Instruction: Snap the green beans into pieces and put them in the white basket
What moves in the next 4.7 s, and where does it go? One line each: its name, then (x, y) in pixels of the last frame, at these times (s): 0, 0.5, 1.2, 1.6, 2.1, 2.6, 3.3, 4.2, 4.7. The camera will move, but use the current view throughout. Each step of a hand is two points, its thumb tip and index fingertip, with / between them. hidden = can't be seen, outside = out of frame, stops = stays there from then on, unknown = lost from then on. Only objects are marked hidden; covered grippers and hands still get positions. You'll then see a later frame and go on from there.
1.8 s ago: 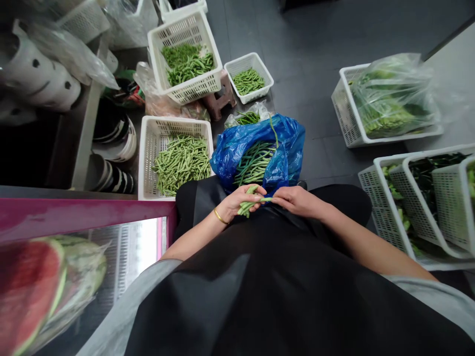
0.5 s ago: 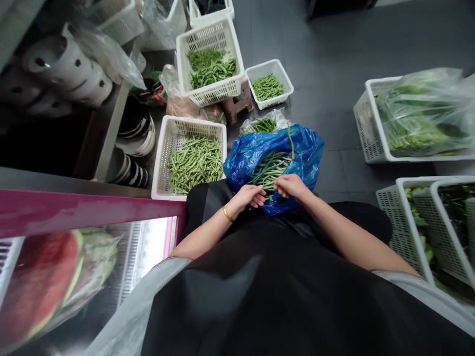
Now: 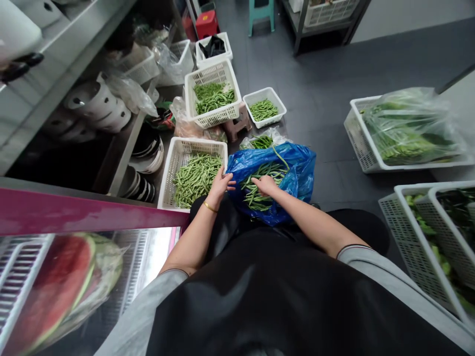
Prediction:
bunch of green bean pieces: hidden hidden hidden (247, 196) (258, 214) (260, 210) (225, 194) (258, 199) (245, 204)
long green bean: hidden (265, 190) (280, 200) (281, 196) (275, 195) (267, 212) hidden hidden hidden
left hand: (234, 173)/(227, 166) (264, 192)/(265, 197) (272, 213)/(274, 217) (250, 186)/(253, 193) (270, 205)/(269, 210) (268, 209)/(264, 214) (235, 190)/(232, 199) (273, 201)/(273, 201) (256, 195)/(258, 198)
right hand: (251, 181)/(256, 188) (266, 211)/(272, 217) (284, 194)/(282, 194) (283, 190)/(283, 195) (272, 194)/(275, 197) (266, 214)/(271, 215) (254, 197)/(252, 193) (285, 228)/(287, 229) (281, 195)/(279, 196)

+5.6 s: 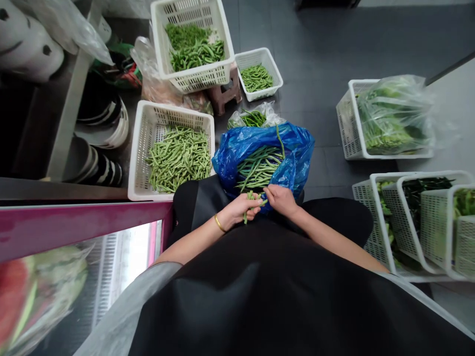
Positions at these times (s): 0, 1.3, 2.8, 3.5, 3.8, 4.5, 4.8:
bunch of green bean pieces: (249, 206) (260, 209) (245, 190) (249, 191) (248, 172) (253, 197) (251, 197)
long green bean: hidden hidden hidden (260, 173) (283, 171) (269, 202) (270, 194)
left hand: (268, 198)/(258, 201) (281, 208)/(278, 208) (254, 173)/(252, 186) (261, 180)/(262, 182) (260, 168)/(257, 168) (271, 189)/(267, 191) (266, 188)/(263, 189)
right hand: (263, 187)/(269, 198) (290, 215)/(284, 205) (263, 191)/(265, 191) (268, 177)/(268, 178) (296, 182)/(294, 185) (277, 209)/(271, 206) (280, 192)/(276, 199)

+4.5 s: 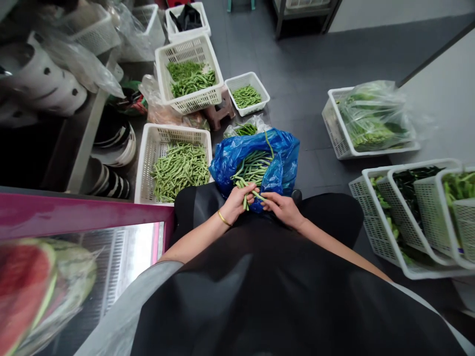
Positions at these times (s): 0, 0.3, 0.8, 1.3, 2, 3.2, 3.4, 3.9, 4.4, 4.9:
bunch of green bean pieces: (243, 193) (241, 193) (243, 206) (231, 194) (232, 196) (246, 210) (241, 204) (242, 203) (245, 202) (247, 206)
long green bean: hidden hidden hidden hidden hidden (264, 185) (272, 168) (268, 186) (258, 192) (258, 202)
left hand: (258, 183)/(256, 186) (253, 183)/(252, 185) (255, 200)/(250, 206) (237, 176)/(238, 187) (244, 188)/(239, 190) (259, 210)/(256, 206) (255, 199)/(250, 202) (256, 198)/(253, 199) (256, 198)/(253, 192) (258, 209)/(257, 205)
right hand: (265, 201)/(260, 200) (266, 186)/(265, 193) (240, 179)/(246, 186) (239, 188)/(242, 191) (254, 178)/(255, 183) (265, 185)/(265, 191) (256, 178)/(259, 181) (252, 195)/(255, 197) (247, 215)/(255, 217) (256, 201)/(266, 208)

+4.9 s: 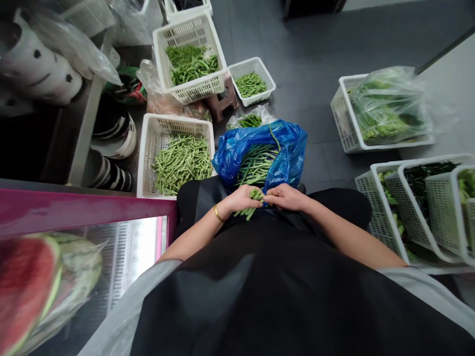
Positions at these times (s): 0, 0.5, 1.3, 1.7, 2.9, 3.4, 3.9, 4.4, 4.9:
bunch of green bean pieces: (252, 203) (240, 189) (249, 186) (246, 190) (250, 192) (253, 195) (240, 181) hidden hidden
long green bean: hidden hidden (261, 172) (264, 160) hidden hidden hidden hidden hidden
left hand: (263, 206)/(261, 201) (248, 184)/(248, 181) (261, 178)/(257, 175) (257, 183)/(251, 176) (260, 188)/(256, 184) (263, 198)/(263, 191) (249, 179)/(248, 173) (236, 160)/(234, 160) (265, 162)/(270, 169)
right hand: (262, 198)/(271, 205) (266, 202)/(274, 203) (260, 195)/(262, 198) (268, 181)/(270, 189) (252, 201)/(261, 204) (271, 181)/(269, 186) (277, 182)/(279, 192) (251, 180)/(252, 180) (271, 173)/(272, 172)

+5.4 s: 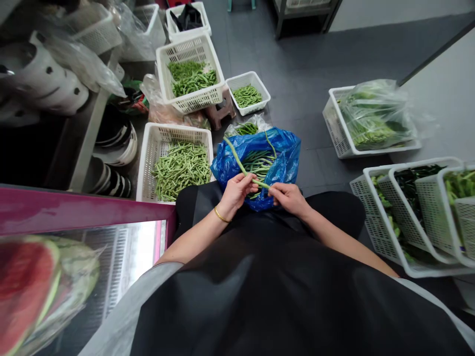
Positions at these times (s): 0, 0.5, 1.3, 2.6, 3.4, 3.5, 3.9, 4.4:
bunch of green bean pieces: hidden hidden hidden (248, 193) (245, 183) (246, 183) (235, 184) (215, 161)
long green bean: (243, 169) (268, 182) hidden hidden hidden hidden hidden hidden
left hand: (256, 174)/(257, 178) (266, 196)/(264, 203) (263, 182)/(261, 187) (256, 189)/(257, 192) (251, 180)/(249, 181) (254, 184)/(252, 184) (240, 180)/(242, 180) (226, 154)/(218, 157)
right hand: (269, 188)/(269, 197) (271, 167)/(267, 173) (261, 185)/(265, 187) (261, 185)/(266, 194) (254, 184)/(256, 190) (255, 186)/(257, 190) (289, 199)/(286, 202) (262, 162)/(261, 163)

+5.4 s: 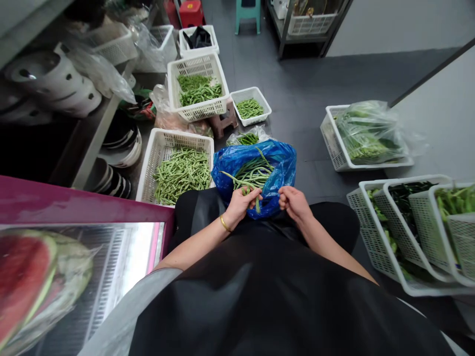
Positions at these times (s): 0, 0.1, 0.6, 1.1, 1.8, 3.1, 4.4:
bunch of green bean pieces: (246, 192) (246, 191) (235, 194) (253, 206) (230, 193) (257, 198) (242, 190)
long green bean: (242, 183) (244, 182) (268, 196) (259, 206) hidden hidden hidden
left hand: (261, 188)/(260, 191) (261, 189)/(261, 194) (242, 181)/(241, 188) (264, 212)/(253, 212) (240, 182)/(236, 189) (270, 187)/(268, 188) (249, 171)/(245, 183)
right hand: (282, 187)/(281, 195) (283, 186)/(281, 191) (267, 189)/(269, 193) (259, 212)/(269, 218) (237, 185)/(242, 185) (265, 206)/(269, 211) (251, 183)/(251, 182)

